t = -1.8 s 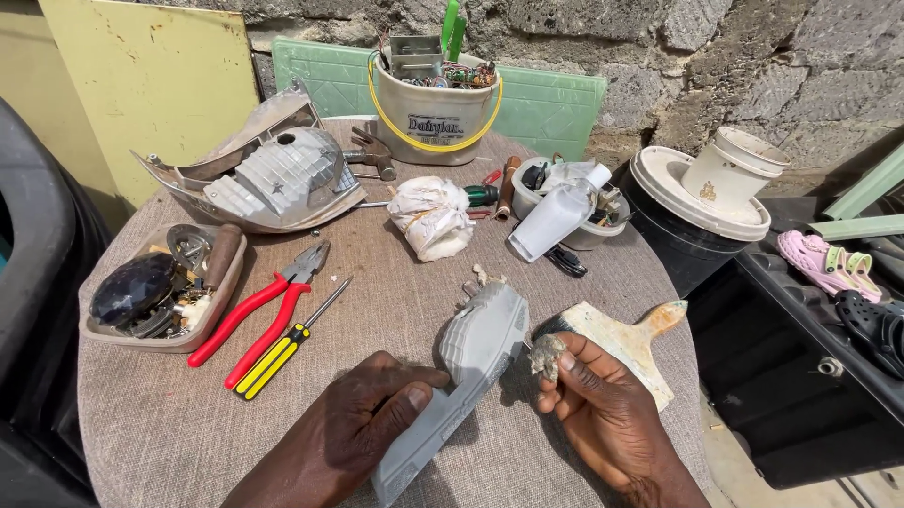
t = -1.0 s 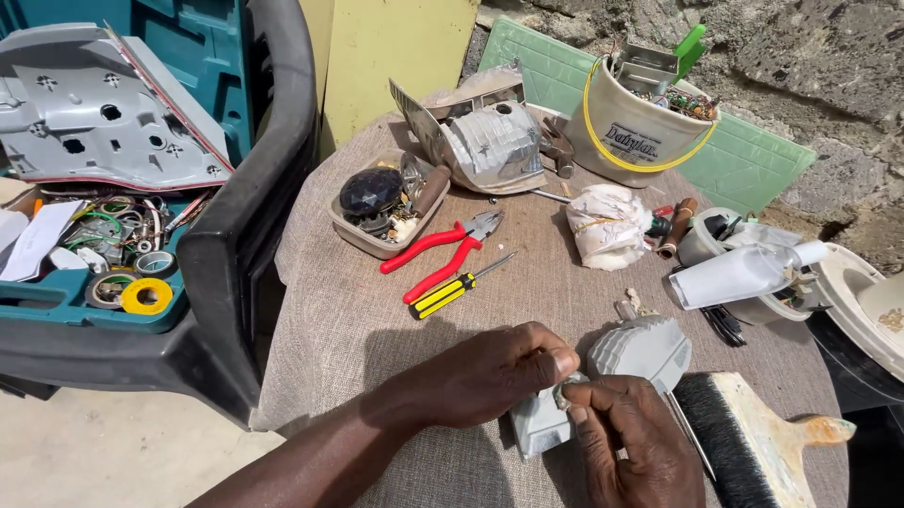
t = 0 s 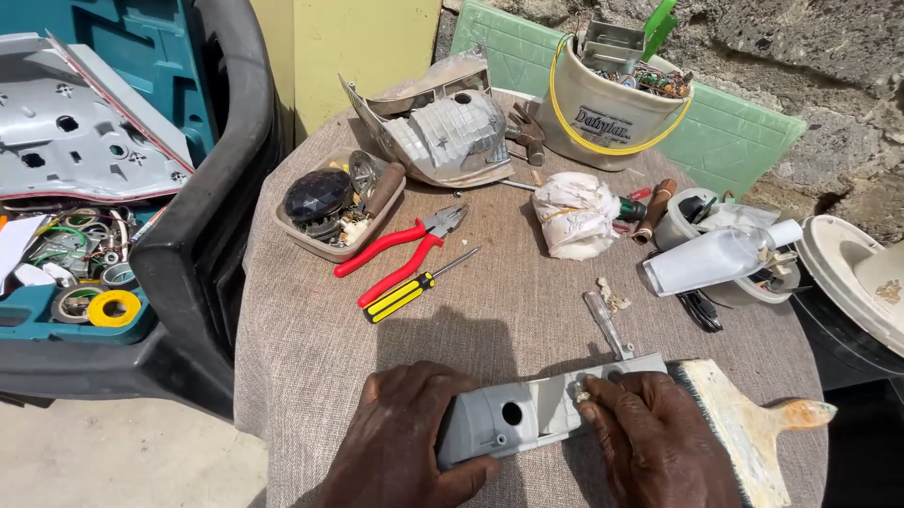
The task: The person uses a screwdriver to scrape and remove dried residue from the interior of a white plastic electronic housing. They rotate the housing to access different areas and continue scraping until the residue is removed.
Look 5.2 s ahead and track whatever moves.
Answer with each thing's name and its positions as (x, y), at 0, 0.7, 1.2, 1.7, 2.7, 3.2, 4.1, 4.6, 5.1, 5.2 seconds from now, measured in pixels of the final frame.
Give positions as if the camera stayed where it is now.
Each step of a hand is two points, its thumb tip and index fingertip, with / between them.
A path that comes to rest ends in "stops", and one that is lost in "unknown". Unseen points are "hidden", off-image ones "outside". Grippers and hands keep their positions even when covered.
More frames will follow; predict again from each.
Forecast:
small dirty wad of cloth: (582, 395) (465, 391) (468, 413) (520, 450) (520, 401) (513, 398) (535, 426) (533, 416) (530, 407) (546, 437)
left hand: (489, 474)/(479, 385) (484, 479)/(460, 398) (487, 475)/(465, 393) (497, 464)/(472, 387) (498, 462)/(471, 391) (499, 469)/(469, 394) (498, 461)/(473, 392) (479, 422)/(472, 389) (501, 465)/(469, 395) (499, 469)/(469, 393)
right hand: (588, 407)/(592, 374) (476, 407)/(479, 411) (487, 425)/(471, 413) (515, 448)/(535, 500) (536, 427)/(523, 401) (533, 415)/(521, 396) (545, 440)/(541, 419) (547, 434)/(534, 412) (547, 433)/(535, 408) (565, 447)/(555, 431)

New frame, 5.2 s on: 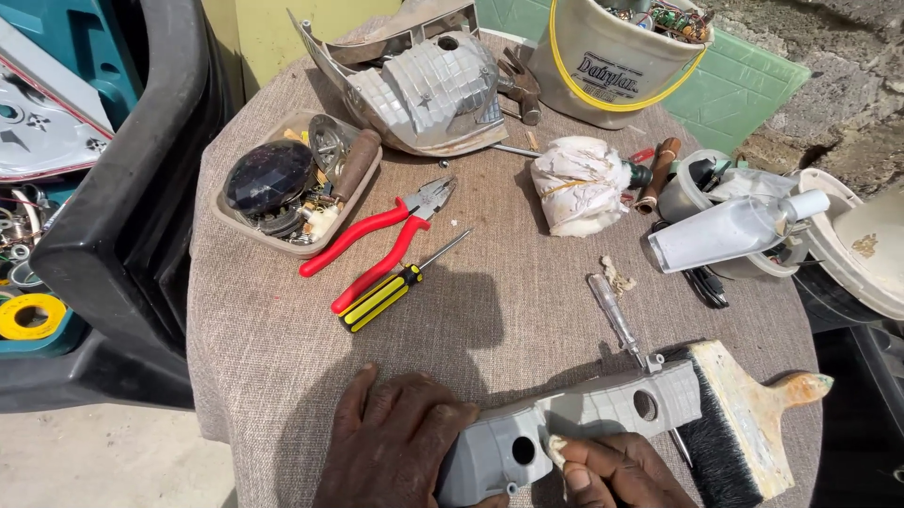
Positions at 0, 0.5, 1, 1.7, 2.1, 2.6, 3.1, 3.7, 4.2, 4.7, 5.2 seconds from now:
small dirty wad of cloth: (555, 449) (551, 422) (517, 402) (582, 449) (578, 433) (578, 433) (578, 433) (577, 435) (556, 403) (573, 442) (556, 447)
clear-handled screwdriver: (636, 353) (636, 353) (636, 353) (636, 353) (636, 353) (632, 338) (865, 449) outside (708, 424) outside (607, 476)
left hand: (508, 496)/(470, 408) (500, 501)/(472, 413) (493, 506)/(476, 409) (506, 501)/(472, 405) (509, 487)/(473, 404) (492, 507)/(468, 418) (492, 505)/(471, 415) outside/(511, 397) (531, 487)/(511, 401) (529, 488)/(506, 401) (533, 482)/(507, 396)
right hand: (576, 459)/(564, 438) (563, 432)/(564, 409) (536, 413)/(513, 404) (590, 459)/(586, 444) (726, 451)/(721, 435) (638, 339)/(638, 336) outside outside (661, 366)/(641, 438) (803, 462)/outside (714, 464)/outside

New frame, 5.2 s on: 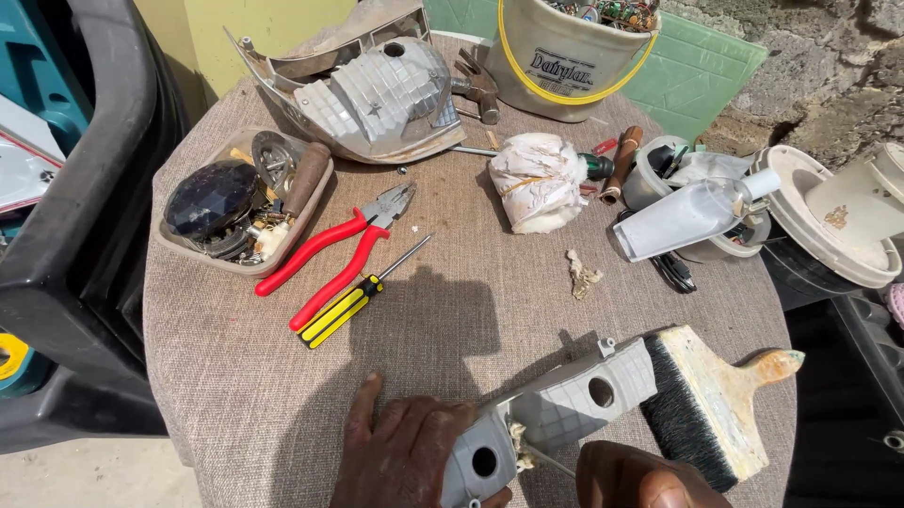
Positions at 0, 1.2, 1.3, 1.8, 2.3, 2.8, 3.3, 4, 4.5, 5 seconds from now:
small dirty wad of cloth: (518, 446) (512, 414) (510, 399) (510, 410) (504, 413) (512, 426) (533, 442) (543, 447) (521, 413) (512, 418)
clear-handled screwdriver: (565, 471) (569, 463) (582, 457) (589, 474) (545, 451) (550, 479) (595, 338) (675, 392) (616, 369) (645, 463)
left hand: (505, 482)/(472, 399) (504, 490)/(472, 407) (503, 493)/(471, 406) (497, 484)/(469, 407) (498, 498)/(470, 407) (499, 504)/(471, 414) (507, 491)/(474, 406) (507, 485)/(473, 404) (508, 482)/(471, 404) (495, 493)/(469, 410)
right hand: (660, 451)/outside (621, 455)/outside (623, 448)/outside (568, 403)/(568, 482) (584, 409)/(603, 481) (596, 443)/outside (526, 304)/(576, 376) (600, 327)/(633, 419) (559, 313)/(578, 401) (667, 396)/(659, 481)

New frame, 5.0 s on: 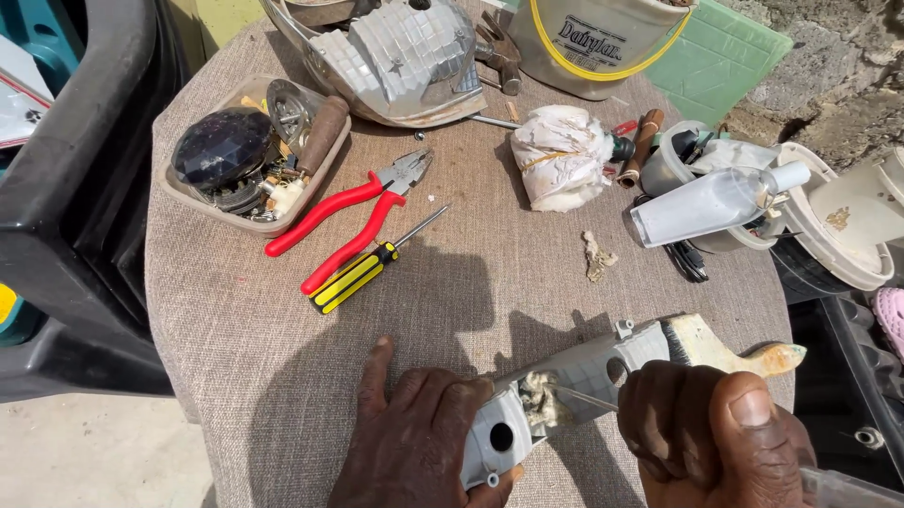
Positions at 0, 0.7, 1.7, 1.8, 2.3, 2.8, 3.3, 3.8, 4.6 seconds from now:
small dirty wad of cloth: (540, 399) (535, 386) (528, 387) (524, 381) (521, 384) (534, 415) (528, 387) (529, 389) (525, 383)
clear-handled screwdriver: (713, 452) (631, 442) (649, 441) (692, 354) (610, 419) (582, 442) (666, 467) (696, 434) (676, 430)
right hand: (722, 385)/(701, 470) (681, 438)/(655, 501) (645, 367)/(632, 433) (650, 299)/(642, 379) (660, 366)/(622, 442) (663, 446)/outside (657, 415)/(643, 483) (673, 378)/(655, 451) (638, 364)/(631, 445)

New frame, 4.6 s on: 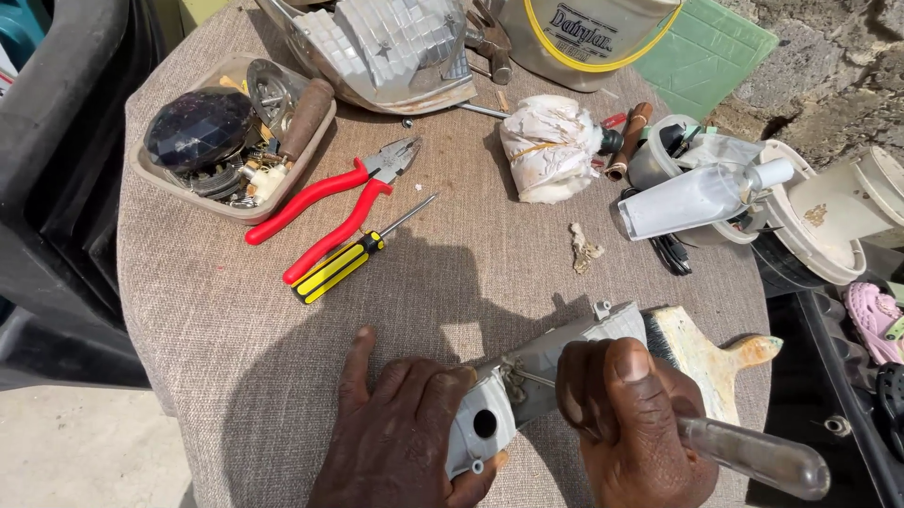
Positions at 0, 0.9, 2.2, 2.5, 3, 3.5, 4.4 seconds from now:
small dirty wad of cloth: (511, 381) (511, 387) (518, 401) (515, 403) (508, 376) (521, 407) (525, 386)
clear-handled screwdriver: (661, 428) (664, 444) (639, 444) (682, 444) (669, 442) (707, 356) (683, 422)
right hand: (624, 362)/(616, 442) (658, 360)/(655, 448) (638, 372)/(607, 446) (689, 374)/(684, 464) (654, 369)/(632, 452) (671, 287)/(684, 385) (623, 356)/(627, 437)

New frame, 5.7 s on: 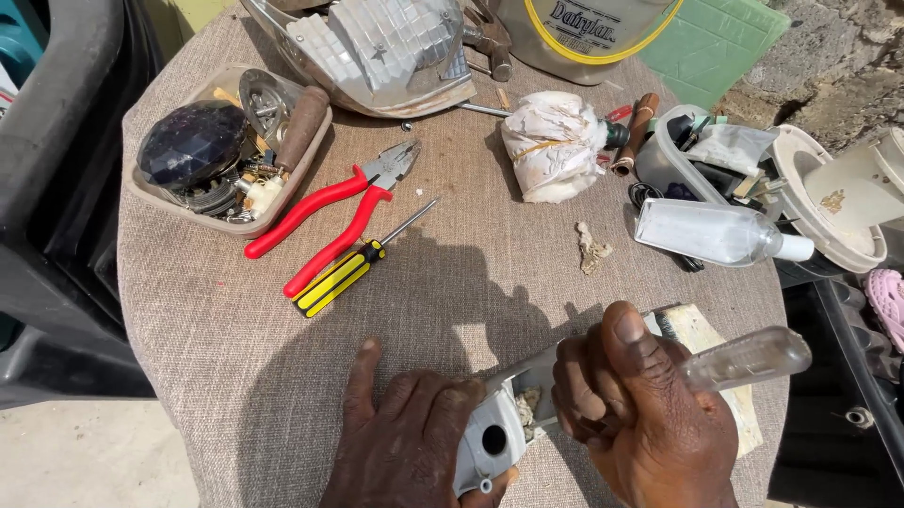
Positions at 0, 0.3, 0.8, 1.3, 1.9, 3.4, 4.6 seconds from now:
long gray plastic housing with two holes: (548, 392) (543, 401) (556, 398) (558, 401) (565, 407) (548, 395) (552, 396)
small dirty wad of cloth: (527, 408) (528, 383) (558, 406) outside hidden (543, 381) (644, 370)
clear-handled screwdriver: (671, 380) (662, 358) (718, 409) (822, 436) (682, 484) (552, 447) (683, 406)
left hand: (510, 471)/(479, 391) (504, 477)/(478, 389) (524, 468)/(486, 386) (505, 491)/(475, 396) (514, 491)/(479, 400) (508, 490)/(477, 390) (465, 406)/(470, 389)
right hand: (617, 323)/(632, 415) (617, 307)/(620, 388) (709, 356)/(650, 417) (763, 363)/(721, 376) (651, 492)/(661, 459) (533, 417)/(534, 395) (662, 405)/(653, 373)

